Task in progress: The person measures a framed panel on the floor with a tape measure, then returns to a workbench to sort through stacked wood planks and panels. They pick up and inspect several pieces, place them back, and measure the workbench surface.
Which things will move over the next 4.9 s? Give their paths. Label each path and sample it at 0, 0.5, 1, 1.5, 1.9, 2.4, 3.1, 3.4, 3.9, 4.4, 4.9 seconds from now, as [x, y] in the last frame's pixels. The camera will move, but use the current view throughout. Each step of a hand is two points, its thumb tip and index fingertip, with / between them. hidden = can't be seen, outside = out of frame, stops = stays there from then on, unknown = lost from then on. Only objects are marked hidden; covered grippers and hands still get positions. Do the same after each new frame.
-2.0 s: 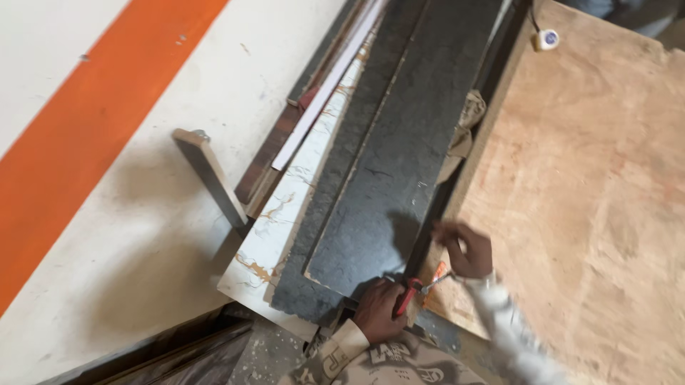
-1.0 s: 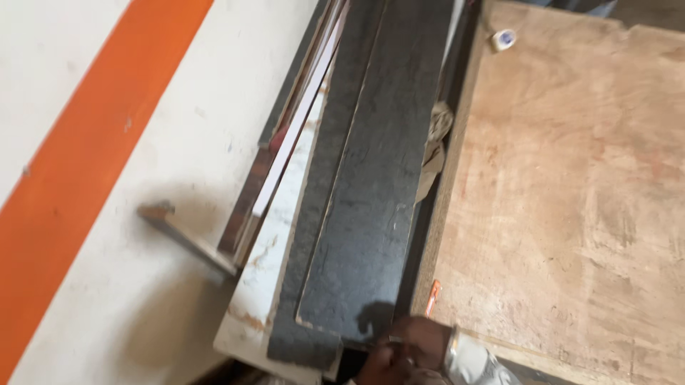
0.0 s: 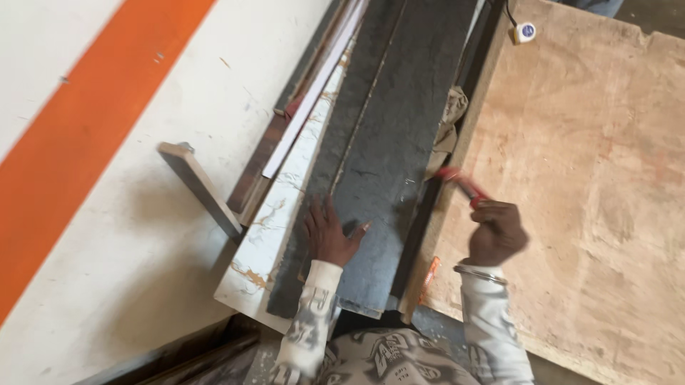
red C-clamp: [462, 186] [469, 218] stops
white and yellow tape measure: [523, 33] [523, 33] [523, 33] [523, 33] [523, 33] [523, 33] [523, 33] [518, 29] [544, 44] [520, 108] [532, 291]
stack of dark grey panels: [383, 139] [378, 131] [378, 119] [317, 122] [319, 117] [330, 87] stops
left hand: [366, 227]/[324, 196] [361, 219]/[301, 186] [328, 204]/[282, 193] [313, 216]/[284, 191] [320, 211]/[288, 183] [409, 204]/[402, 173] [462, 162]/[428, 140] [455, 164]/[425, 144] [451, 170]/[423, 146] [452, 161]/[422, 141] [560, 278]/[562, 266]
right hand: [485, 214]/[477, 214] [405, 241]/[421, 218] [358, 216]/[393, 200] [314, 191]/[357, 162] [354, 193]/[378, 162] [437, 225]/[456, 217] [495, 82]/[509, 71] [504, 31]/[517, 2] [505, 38]/[533, 15] [504, 103]/[510, 96] [547, 299]/[536, 285]

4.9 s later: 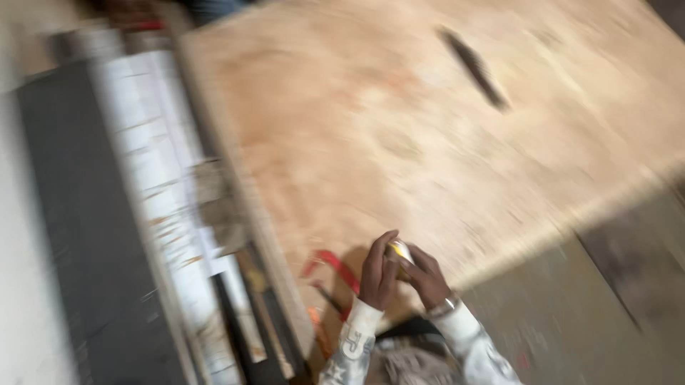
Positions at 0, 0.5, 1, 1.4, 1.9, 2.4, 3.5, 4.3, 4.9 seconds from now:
white and yellow tape measure: [400, 252] [592, 279] outside outside outside outside outside outside outside
left hand: [389, 249]/[387, 233] [610, 268]/[596, 254] outside outside outside outside outside outside outside
right hand: [405, 261]/[395, 251] [609, 272]/[610, 256] outside outside outside outside outside outside outside

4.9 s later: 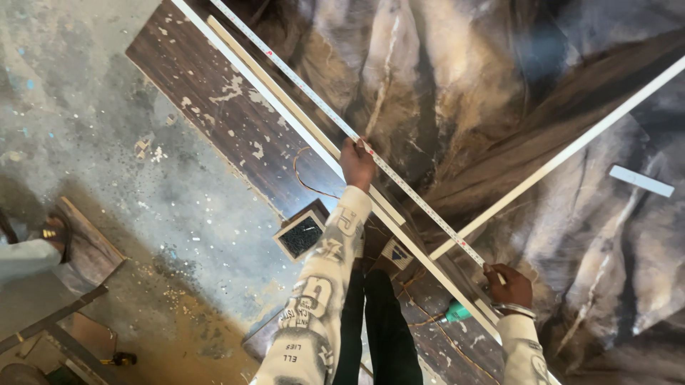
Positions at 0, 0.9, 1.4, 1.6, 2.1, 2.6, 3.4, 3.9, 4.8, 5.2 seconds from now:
white and yellow tape measure: [500, 277] [496, 276] [492, 280] [488, 279] [480, 280] [478, 279] stops
left hand: [360, 130]/[364, 128] [366, 126]/[366, 115] [365, 122]/[363, 120] [373, 123]/[346, 113] [429, 219]/[435, 207] [430, 220]/[426, 215] [423, 218]/[429, 214] [427, 217]/[439, 206] [429, 216]/[436, 208] [432, 217]/[437, 207]
right hand: [479, 257]/[482, 259] [475, 255]/[482, 259] [470, 259]/[476, 264] [466, 259]/[473, 265] [461, 260]/[468, 265] [461, 259]/[469, 262] [465, 256]/[468, 252] stops

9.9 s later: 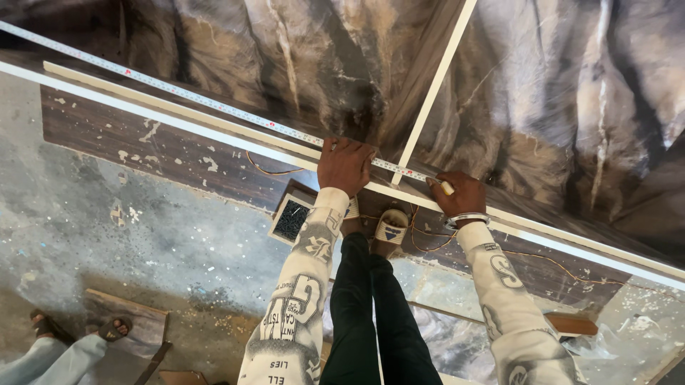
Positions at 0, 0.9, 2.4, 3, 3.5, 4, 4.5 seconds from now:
white and yellow tape measure: [446, 187] [447, 258] outside outside outside outside outside
left hand: [377, 150]/[376, 144] [384, 207]/[390, 188] outside outside outside outside outside
right hand: [423, 173]/[433, 169] [420, 217]/[432, 201] outside outside outside outside outside

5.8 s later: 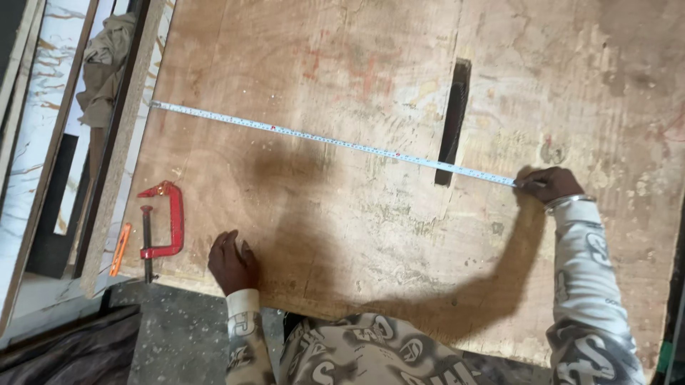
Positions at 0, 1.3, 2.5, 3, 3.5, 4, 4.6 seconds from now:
white and yellow tape measure: [533, 183] [363, 268] [330, 285] [330, 285] hidden hidden hidden
pair of long marble-faced wood strips: [139, 107] [139, 107] [211, 112] [184, 120] [53, 96] outside outside
left hand: [244, 241]/[234, 229] [151, 289]/[118, 288] [168, 276]/[148, 260] [106, 339]/[102, 335] outside [3, 285]/outside [38, 278]/[33, 257]
right hand: [515, 182]/[515, 175] [381, 235]/[393, 215] [204, 250]/[205, 231] [112, 218]/[127, 198] outside [54, 203]/[90, 181] [50, 172]/[68, 136]

